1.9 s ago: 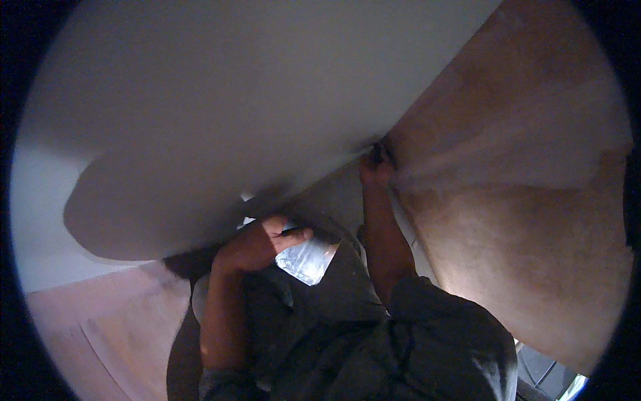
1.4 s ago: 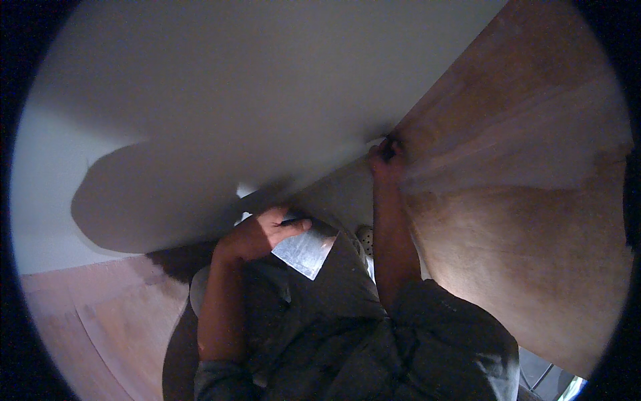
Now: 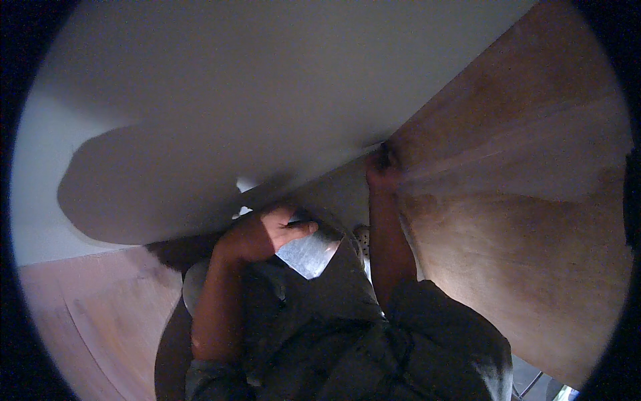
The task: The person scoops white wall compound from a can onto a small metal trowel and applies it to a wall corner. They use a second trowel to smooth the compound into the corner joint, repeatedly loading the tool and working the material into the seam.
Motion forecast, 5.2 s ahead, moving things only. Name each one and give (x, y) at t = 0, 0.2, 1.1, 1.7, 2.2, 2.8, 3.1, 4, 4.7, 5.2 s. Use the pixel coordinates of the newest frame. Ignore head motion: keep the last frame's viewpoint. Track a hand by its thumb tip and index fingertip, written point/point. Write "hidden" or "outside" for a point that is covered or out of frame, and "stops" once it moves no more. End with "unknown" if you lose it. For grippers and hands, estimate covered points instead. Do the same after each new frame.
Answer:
metal putty scraper: (307, 246) (309, 246) (346, 225) (324, 226) (336, 240) (345, 239) (339, 252) (321, 244) (286, 254) (332, 265)
metal putty scraper: (386, 154) (398, 150) (377, 189) (392, 222) (389, 224) (413, 239) (389, 251) (375, 232) (380, 179) (396, 164)
left hand: (311, 234)/(299, 226) (318, 229)/(308, 226) (325, 209)/(335, 206) (309, 208)/(315, 193) (324, 224)/(319, 200) (313, 222)/(327, 217) (323, 237)/(337, 234) (311, 249)/(285, 195) (280, 231)/(276, 218) (323, 239)/(302, 232)
right hand: (390, 154)/(388, 149) (405, 148)/(402, 144) (374, 205)/(380, 169) (415, 241)/(396, 226) (407, 232)/(373, 223) (397, 261)/(406, 220) (380, 266)/(380, 243) (388, 244)/(355, 232) (378, 185)/(377, 177) (392, 165)/(392, 160)

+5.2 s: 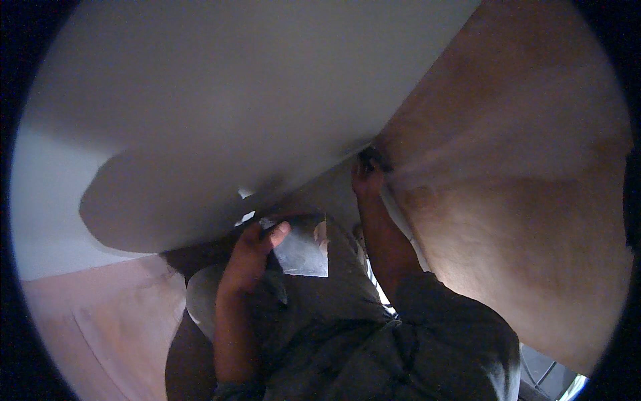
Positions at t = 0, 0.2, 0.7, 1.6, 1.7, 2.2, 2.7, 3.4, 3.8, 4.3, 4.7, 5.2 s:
metal putty scraper: (298, 246) (316, 246) (307, 245) (306, 247) (306, 248) (296, 244) (295, 246) (295, 245) (294, 242) (282, 229) (289, 256) (287, 233)
metal putty scraper: (375, 159) (383, 156) (384, 154) (373, 170) (375, 170) (368, 155) (370, 153) (362, 159) (372, 147) (388, 143) (326, 235) (375, 246)
left hand: (286, 224)/(277, 223) (305, 224)/(293, 223) (300, 225)/(291, 218) (296, 228)/(297, 223) (295, 230)/(292, 223) (285, 224)/(276, 227) (283, 227)/(279, 227) (282, 228)/(279, 230) (285, 222)/(272, 226) (265, 218)/(268, 215) (273, 246)/(286, 241) (260, 245)/(261, 231)
right hand: (371, 161)/(372, 156) (382, 156)/(379, 151) (388, 154)/(384, 147) (380, 171)/(377, 161) (378, 173)/(375, 165) (371, 156)/(367, 149) (375, 158)/(371, 149) (365, 159)/(364, 154) (376, 149)/(373, 142) (370, 162)/(372, 149) (332, 252)/(315, 219) (377, 261)/(386, 230)

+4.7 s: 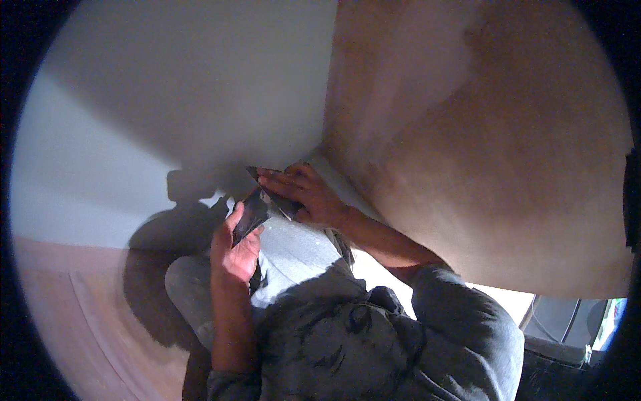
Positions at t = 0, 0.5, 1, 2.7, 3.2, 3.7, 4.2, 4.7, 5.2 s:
metal putty scraper: (251, 215) (249, 199) (285, 209) (263, 210) (225, 233) (223, 240) (225, 234) (220, 225) (221, 222)
metal putty scraper: (277, 193) (327, 209) (316, 217) (311, 204) (336, 190) (336, 187) (346, 181) (344, 170) (330, 177)
left hand: (238, 206)/(248, 203) (229, 206)/(230, 201) (283, 227)/(285, 211) (250, 230)/(261, 214) (219, 245)/(227, 230) (217, 246)/(220, 230) (218, 242)/(221, 231) (215, 236)/(210, 224) (218, 226)/(215, 223)
right hand: (287, 212)/(264, 178) (330, 220)/(334, 195) (327, 213)/(307, 202) (317, 215)/(315, 203) (340, 188)/(336, 185) (331, 186)/(337, 185) (342, 177)/(342, 172) (342, 170)/(343, 166) (325, 178)/(329, 173)

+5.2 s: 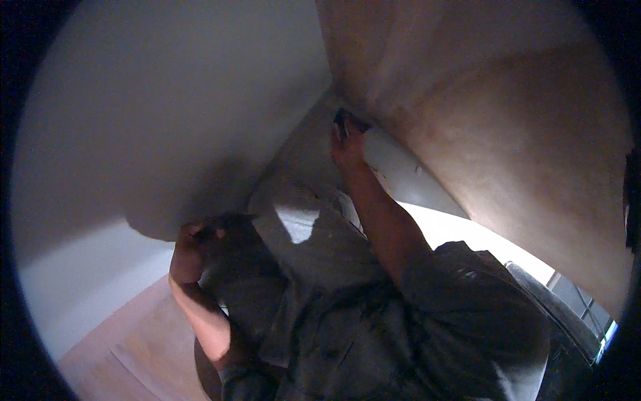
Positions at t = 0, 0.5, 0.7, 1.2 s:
metal putty scraper: (222, 224) (217, 234) (227, 228) (259, 199)
metal putty scraper: (351, 122) (371, 123) (369, 121) (387, 110)
left hand: (220, 232)/(217, 225) (212, 244)/(210, 231) (213, 241)/(209, 228) (249, 209)/(242, 202)
right hand: (345, 125)/(349, 117) (361, 127)/(364, 115) (372, 122)/(367, 114) (391, 113)/(387, 108)

